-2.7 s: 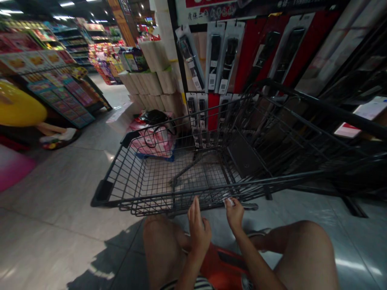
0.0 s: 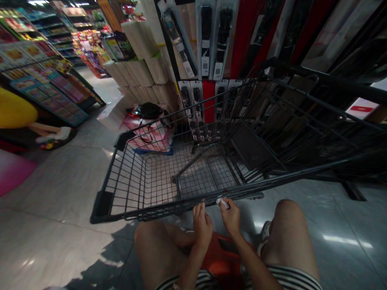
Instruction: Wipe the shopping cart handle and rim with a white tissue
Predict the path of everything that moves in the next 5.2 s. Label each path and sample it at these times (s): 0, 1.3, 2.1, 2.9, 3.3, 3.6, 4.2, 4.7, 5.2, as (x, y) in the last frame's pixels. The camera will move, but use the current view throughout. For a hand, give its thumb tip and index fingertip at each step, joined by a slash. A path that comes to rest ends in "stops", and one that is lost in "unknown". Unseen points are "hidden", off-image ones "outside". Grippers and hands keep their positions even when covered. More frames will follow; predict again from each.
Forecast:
white tissue: (222, 202) (219, 207) (213, 206) (208, 205) (208, 205) (213, 203) (219, 202) (214, 202) (219, 207)
right hand: (221, 201)/(220, 202) (218, 207)/(218, 210) (212, 201)/(212, 203) (208, 203)/(205, 203) (209, 203)/(205, 204) (212, 203)/(210, 202) (217, 199)/(218, 202) (213, 201)/(214, 203) (219, 207)/(221, 209)

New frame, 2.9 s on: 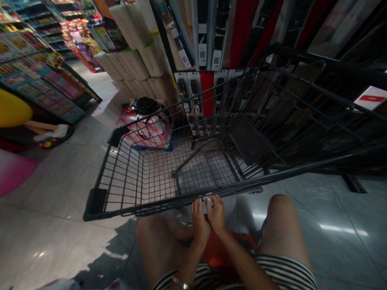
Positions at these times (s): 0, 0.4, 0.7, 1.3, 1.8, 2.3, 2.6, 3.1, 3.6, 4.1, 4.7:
white tissue: (207, 201) (207, 201) (212, 199) (219, 199) (214, 199) (219, 203) (224, 200) (225, 199) (222, 200) (222, 200) (225, 200)
left hand: (202, 210)/(201, 198) (201, 213)/(200, 196) (201, 216)/(201, 196) (202, 216)/(201, 197) (203, 217)/(202, 198) (205, 217)/(203, 198) stops
right hand: (208, 199)/(205, 200) (209, 200)/(205, 200) (212, 199)/(210, 198) (217, 196)/(218, 198) (213, 197)/(214, 199) (219, 202)/(221, 205) (224, 198)/(225, 197) (225, 194)/(227, 195) (221, 195)/(224, 195) (221, 197)/(222, 198) (225, 196)/(225, 198)

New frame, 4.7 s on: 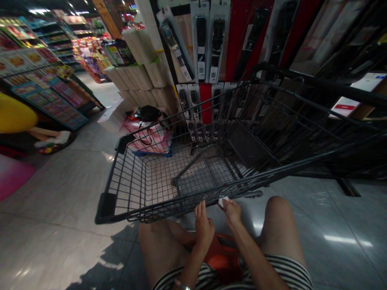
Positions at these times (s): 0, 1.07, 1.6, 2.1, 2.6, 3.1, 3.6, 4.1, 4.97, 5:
white tissue: (223, 201) (225, 199) (226, 202) (230, 200) (232, 197) (236, 194) (231, 194) (227, 196) (230, 198) (231, 197)
left hand: (206, 220)/(204, 200) (206, 221)/(204, 200) (206, 221)/(205, 200) (207, 222)/(205, 201) (209, 222)/(205, 201) (210, 211)/(208, 199) (209, 212)/(205, 200) (207, 214)/(205, 200) stops
right hand: (223, 197)/(223, 200) (225, 195)/(227, 199) (228, 200)/(231, 204) (232, 192)/(230, 194) (230, 195)/(232, 195) (236, 194)/(238, 192) (228, 194)/(229, 195) (226, 195)/(228, 199) (227, 196)/(231, 199) (228, 196)/(231, 199)

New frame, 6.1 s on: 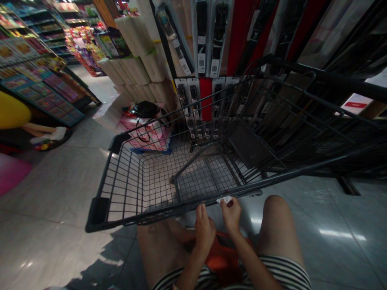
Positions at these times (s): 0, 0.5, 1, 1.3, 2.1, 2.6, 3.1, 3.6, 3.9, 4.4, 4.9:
white tissue: (225, 200) (225, 201) (226, 202) (228, 202) (220, 203) (220, 205) (220, 207) (223, 205) (220, 206) (218, 205) (224, 207)
right hand: (223, 199)/(225, 200) (223, 201)/(226, 200) (224, 200)/(227, 202) (226, 200)/(228, 201) (218, 203)/(220, 205) (220, 206)/(221, 206) (220, 206)/(223, 207) (221, 203)/(223, 208) (218, 203)/(219, 210) (217, 203)/(218, 209) (224, 207)/(225, 211)

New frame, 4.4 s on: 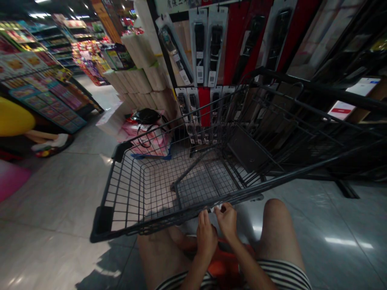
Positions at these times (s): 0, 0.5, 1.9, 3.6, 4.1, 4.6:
white tissue: (218, 208) (223, 210) (214, 198) hidden (256, 190) (234, 197)
black wire shopping cart: (203, 164) (202, 165) (197, 162) hidden hidden (213, 162)
right hand: (217, 206)/(218, 212) (223, 209)/(224, 213) (215, 196)/(215, 202) unknown

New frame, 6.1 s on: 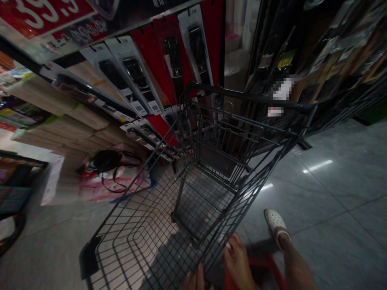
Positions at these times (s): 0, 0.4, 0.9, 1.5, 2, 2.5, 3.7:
white tissue: (229, 245) (267, 212) (228, 240) (199, 267) (212, 250) outside outside
black wire shopping cart: hidden hidden (188, 191) (178, 203) (168, 211) (164, 215) (166, 208)
right hand: (232, 241)/(228, 241) (267, 219)/(266, 205) (236, 250)/(223, 235) (208, 279)/(194, 265) (215, 260)/(209, 255) outside outside

